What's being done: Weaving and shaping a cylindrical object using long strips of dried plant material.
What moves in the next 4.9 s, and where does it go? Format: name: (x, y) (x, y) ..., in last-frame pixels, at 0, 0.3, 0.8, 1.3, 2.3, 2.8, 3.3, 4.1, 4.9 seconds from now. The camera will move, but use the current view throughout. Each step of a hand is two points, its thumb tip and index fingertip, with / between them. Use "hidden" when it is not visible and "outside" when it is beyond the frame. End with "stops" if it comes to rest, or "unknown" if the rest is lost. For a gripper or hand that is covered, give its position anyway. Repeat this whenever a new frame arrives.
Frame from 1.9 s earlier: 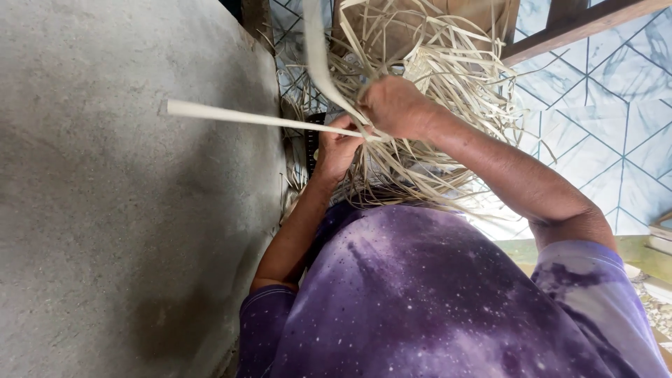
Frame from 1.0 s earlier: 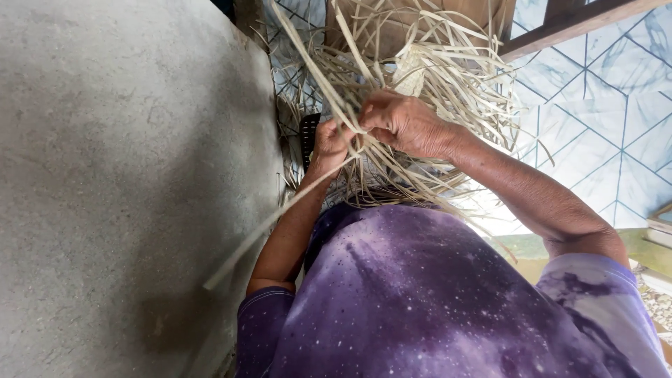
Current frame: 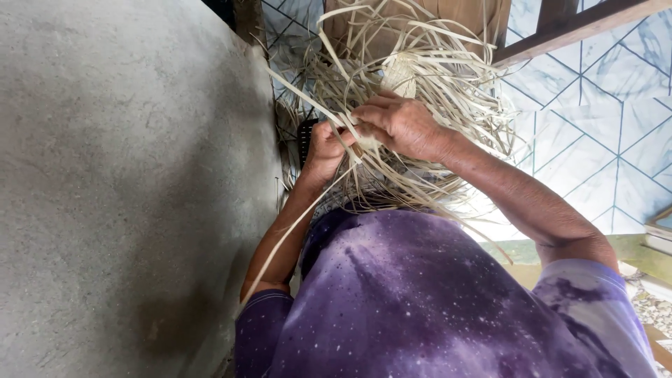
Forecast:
left hand: (364, 132)/(362, 131) (362, 131)/(364, 134) (368, 133)/(362, 138) (366, 124)/(365, 128) (366, 121)/(365, 122) (368, 125)/(371, 129) (368, 133)/(370, 127) (364, 121)/(359, 123) (374, 109)/(366, 109)
right hand: (374, 129)/(353, 114) (368, 125)/(356, 125) (360, 109)/(351, 111) (364, 119)/(356, 116) (399, 125)/(385, 128) (383, 142)/(376, 147) (380, 112)/(384, 118) (391, 168)/(386, 156) (386, 190)/(357, 199)

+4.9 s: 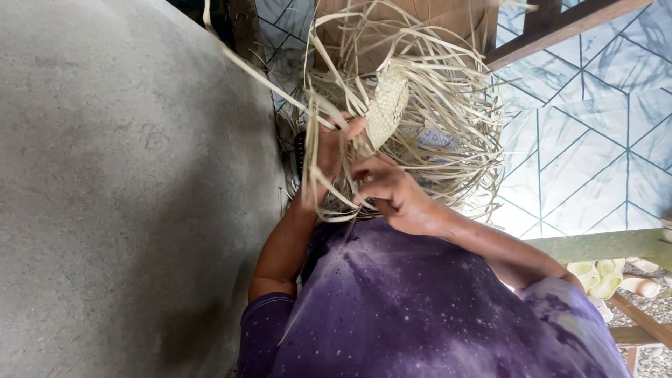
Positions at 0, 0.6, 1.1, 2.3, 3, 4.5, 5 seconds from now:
partly woven straw cylinder with long loose strips: (384, 112) (383, 113) (374, 107) (381, 116) (380, 117) (383, 121) (382, 126)
left hand: (369, 118)/(361, 118) (356, 146)/(360, 134) (349, 114)/(347, 117) (367, 133)/(367, 124) (339, 128)/(334, 133) (364, 133)/(361, 145) (322, 105)/(321, 106)
right hand: (382, 197)/(353, 207) (343, 198)/(334, 179) (393, 159)/(390, 147) (425, 151)/(426, 141) (376, 173)/(390, 180) (531, 69)/(541, 52) (382, 176)/(397, 181)

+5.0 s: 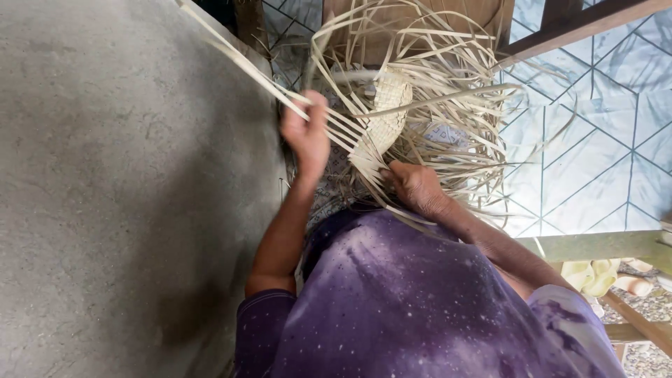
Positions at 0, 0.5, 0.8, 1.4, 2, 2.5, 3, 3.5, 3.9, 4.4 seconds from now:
left hand: (325, 99)/(324, 99) (371, 135)/(367, 125) (375, 140)/(371, 135) (371, 135)/(355, 128) (363, 132)/(362, 129) (372, 123)/(362, 127) (332, 122)/(349, 131) (345, 144)/(322, 140) (354, 145)/(343, 144) (351, 150)/(348, 148)
right hand: (384, 173)/(398, 179) (370, 173)/(384, 164) (436, 99)/(422, 111) (367, 146)/(353, 134) (368, 145)/(368, 138) (305, 265)/(302, 264) (371, 156)/(385, 171) stops

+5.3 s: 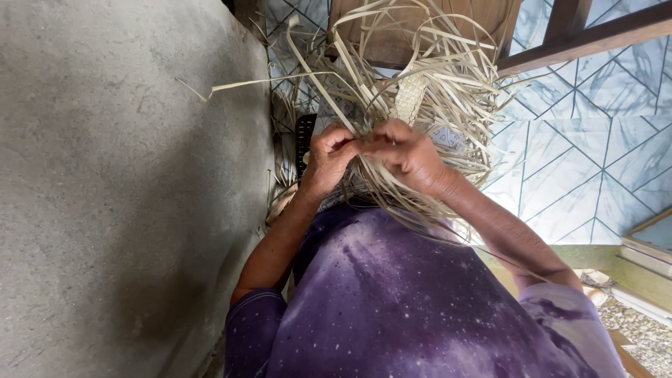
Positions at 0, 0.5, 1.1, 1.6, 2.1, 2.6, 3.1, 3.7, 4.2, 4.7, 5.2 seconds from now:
left hand: (364, 146)/(359, 144) (364, 141)/(360, 140) (359, 139)/(358, 137) (367, 142)/(363, 141) (364, 139)/(364, 138) (363, 135)/(351, 128) (358, 117)/(357, 118) (344, 133)/(346, 137) (364, 139)/(361, 136) (360, 139)/(358, 135) (355, 134)/(360, 135)
right hand: (376, 148)/(367, 147) (374, 139)/(362, 122) (359, 129)/(351, 123) (361, 128)/(353, 124) (369, 144)/(363, 139) (367, 133)/(359, 128) (368, 130)/(363, 128) (366, 129)/(362, 127) (357, 135)/(356, 130) (368, 134)/(371, 139) (367, 147)/(362, 136)

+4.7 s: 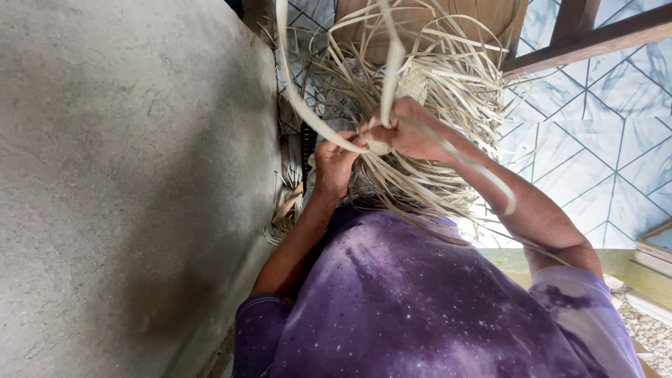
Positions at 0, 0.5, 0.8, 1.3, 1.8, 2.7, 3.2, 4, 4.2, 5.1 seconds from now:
left hand: (364, 140)/(362, 135) (358, 135)/(364, 136) (374, 147)/(371, 141) (366, 136)/(368, 134) (368, 134)/(368, 133) (366, 137)/(363, 139) (362, 126)/(366, 133) (373, 138)/(373, 135) (369, 134)/(372, 132) (371, 132)/(369, 136)
right hand: (371, 135)/(375, 140) (371, 147)/(366, 137) (360, 130)/(359, 131) (368, 143)/(365, 142) (375, 140)/(371, 142) (387, 143)/(377, 122) (375, 140)/(367, 144) (363, 121)/(359, 117) (375, 120)/(364, 121) (382, 147)/(380, 134)

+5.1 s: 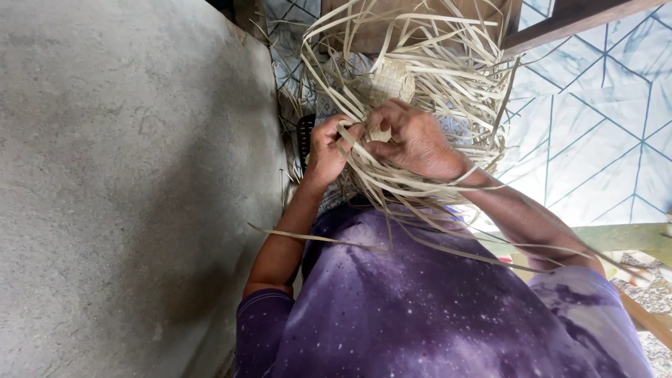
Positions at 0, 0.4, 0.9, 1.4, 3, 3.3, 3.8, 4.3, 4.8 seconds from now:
left hand: (360, 127)/(359, 131) (366, 135)/(361, 131) (366, 135)/(364, 133) (362, 130)/(363, 123) (368, 121)/(360, 116) (380, 119)/(363, 101) (339, 88)/(339, 85) (205, 36)/(205, 47) (371, 127)/(365, 118)
right hand: (372, 142)/(369, 129) (386, 118)/(383, 122) (344, 115)/(353, 110) (365, 120)/(355, 118) (544, 142)/(560, 145) (391, 222)/(375, 208) (411, 162)/(410, 167) (407, 173)/(407, 169) (397, 165)/(402, 168)

